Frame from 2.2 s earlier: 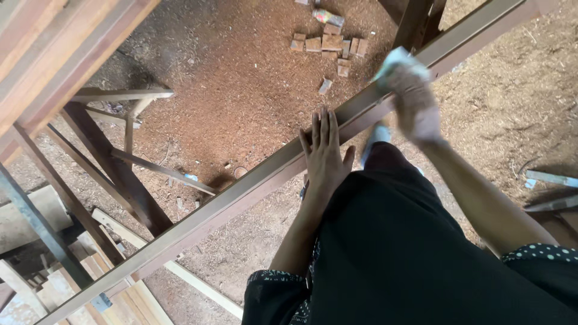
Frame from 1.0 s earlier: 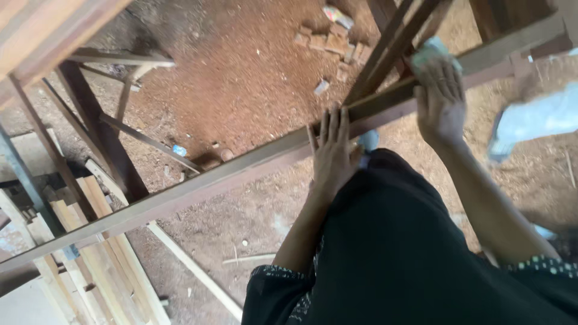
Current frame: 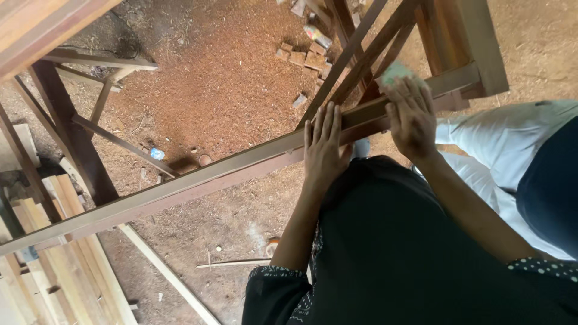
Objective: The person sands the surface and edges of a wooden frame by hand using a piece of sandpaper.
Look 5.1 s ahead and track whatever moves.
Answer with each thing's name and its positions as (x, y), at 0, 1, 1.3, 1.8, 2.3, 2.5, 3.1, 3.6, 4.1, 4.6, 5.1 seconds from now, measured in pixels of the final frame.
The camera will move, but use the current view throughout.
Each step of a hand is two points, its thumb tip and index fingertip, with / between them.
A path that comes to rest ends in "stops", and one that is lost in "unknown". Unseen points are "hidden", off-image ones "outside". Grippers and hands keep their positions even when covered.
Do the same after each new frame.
pale green sandpaper: (397, 79) (399, 83) (442, 67) (401, 103) (445, 89) (483, 67) (477, 45) (484, 60) (470, 46) (484, 74) (481, 80)
left hand: (352, 144)/(335, 107) (354, 149)/(333, 110) (354, 149)/(336, 111) (372, 145)/(359, 104) (400, 132)/(378, 97) (419, 137)/(401, 98) (440, 123)/(426, 74) (454, 108)/(429, 69) (441, 112)/(425, 73) (446, 107)/(431, 67) (453, 106)/(428, 69)
right hand: (389, 102)/(386, 82) (388, 106)/(386, 88) (421, 94)/(421, 74) (404, 126)/(403, 107) (448, 103)/(432, 91) (470, 92)/(466, 77) (469, 81)/(468, 54) (491, 91)/(476, 69) (476, 78)/(457, 59) (494, 103)/(471, 89) (494, 106)/(470, 95)

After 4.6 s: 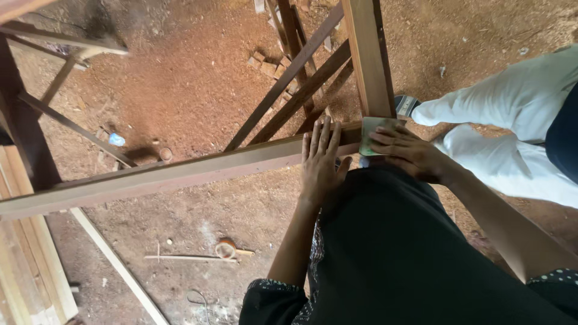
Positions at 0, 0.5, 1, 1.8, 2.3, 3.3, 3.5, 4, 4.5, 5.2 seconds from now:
pale green sandpaper: (378, 135) (376, 140) (379, 101) (354, 36) (377, 127) (378, 91) (363, 22) (361, 18) outside outside
left hand: (350, 157)/(336, 122) (355, 157)/(334, 123) (391, 159)/(346, 135) (406, 153)/(345, 135) (396, 137)/(341, 135) (394, 125)/(365, 124) (396, 121)/(363, 125) (400, 104)/(360, 118) (400, 82)/(363, 101) (410, 56)/(369, 64)
right hand: (384, 162)/(368, 146) (384, 164)/(366, 151) (386, 128)/(372, 120) (369, 69)/(360, 66) (406, 137)/(391, 146) (393, 100)/(382, 100) (388, 50)/(372, 43) (387, 39)/(377, 37) (368, 10)/(349, 12) outside

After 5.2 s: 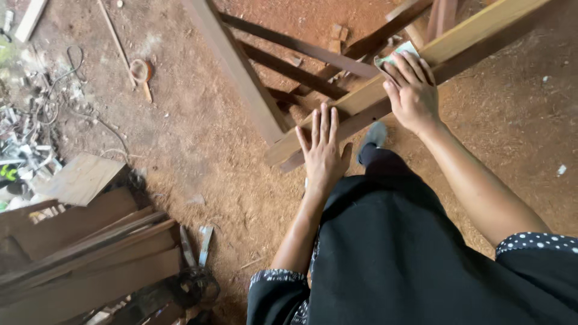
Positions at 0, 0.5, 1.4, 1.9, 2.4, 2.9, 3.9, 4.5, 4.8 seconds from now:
pale green sandpaper: (398, 57) (445, 25) (475, 5) (469, 8) (453, 37) (460, 34) (498, 0) outside outside
left hand: (351, 143)/(331, 109) (385, 111)/(363, 79) (392, 102)/(373, 67) (399, 94)/(377, 59) (422, 87)/(399, 50) (425, 87)/(399, 49) (466, 50)/(443, 17) (502, 30)/outside (498, 31)/outside
right hand: (387, 83)/(389, 68) (432, 40)/(431, 49) (454, 24)/(443, 11) (449, 34)/(445, 18) (440, 71)/(439, 48) (451, 66)/(443, 44) (485, 42)/(485, 14) outside (540, 8)/outside

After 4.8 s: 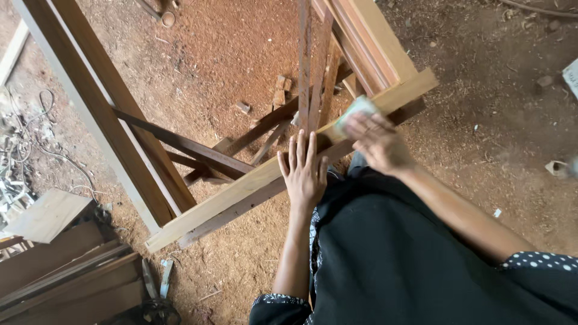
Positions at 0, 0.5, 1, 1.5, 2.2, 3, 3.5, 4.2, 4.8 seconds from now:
pale green sandpaper: (358, 116) (424, 64) (407, 85) (395, 60) (393, 67) (411, 69) (398, 66) (386, 49) (376, 50)
left hand: (326, 156)/(311, 132) (351, 155)/(340, 127) (390, 133)/(368, 104) (397, 125)/(370, 101) (398, 133)/(371, 99) (412, 116)/(373, 97) (447, 87)/(393, 94) (423, 73)/(376, 87) (408, 82)/(377, 86)
right hand: (354, 142)/(344, 127) (408, 92)/(402, 74) (406, 111)/(396, 91) (398, 89)/(385, 75) (405, 95)/(388, 85) (433, 89)/(411, 86) (420, 76)/(400, 80) (405, 56)/(390, 61) (407, 52)/(391, 69)

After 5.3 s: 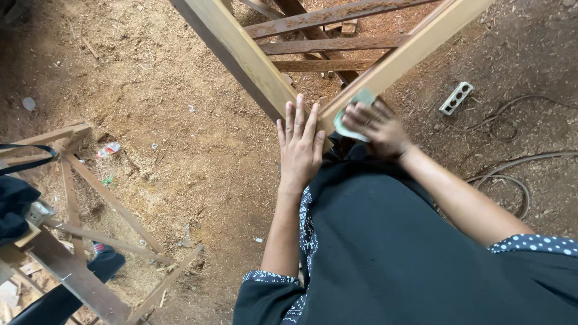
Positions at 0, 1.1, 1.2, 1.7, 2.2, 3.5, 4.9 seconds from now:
pale green sandpaper: (356, 115) (338, 110) (384, 68) (419, 44) (341, 105) (414, 28) outside
left hand: (322, 131)/(317, 104) (323, 141)/(314, 120) (321, 143)/(312, 122) (340, 136)/(316, 114) (335, 143)/(311, 126) (361, 128)/(330, 98) (389, 84)/(364, 67)
right hand: (362, 117)/(347, 103) (345, 125)/(332, 110) (370, 98)/(360, 81) (394, 76)/(391, 56) (351, 127)/(337, 109) (408, 33)/(410, 38) (474, 16)/outside

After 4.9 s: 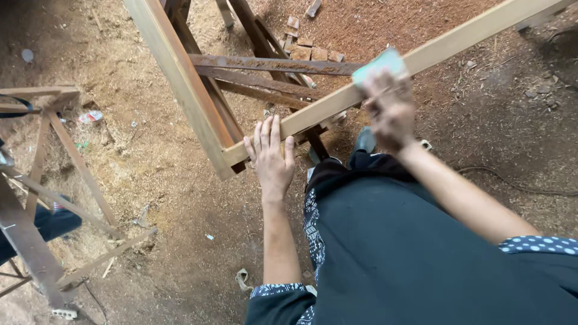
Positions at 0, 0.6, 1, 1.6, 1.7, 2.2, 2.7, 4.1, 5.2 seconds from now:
pale green sandpaper: (379, 70) (304, 128) (304, 129) (409, 69) (435, 54) (477, 20) (442, 33) (479, 10) outside
left hand: (290, 137)/(275, 117) (272, 145)/(271, 122) (272, 149)/(270, 124) (294, 143)/(281, 118) (305, 143)/(289, 114) (349, 111)/(333, 87) (358, 108)/(341, 85) (362, 106)/(345, 79) (437, 70)/(424, 37)
right hand: (364, 102)/(360, 84) (307, 147)/(299, 130) (305, 143)/(294, 130) (401, 91)/(396, 72) (415, 83)/(414, 61) (456, 39)/(456, 22) (436, 38)/(433, 38) (450, 21)/(448, 23) outside

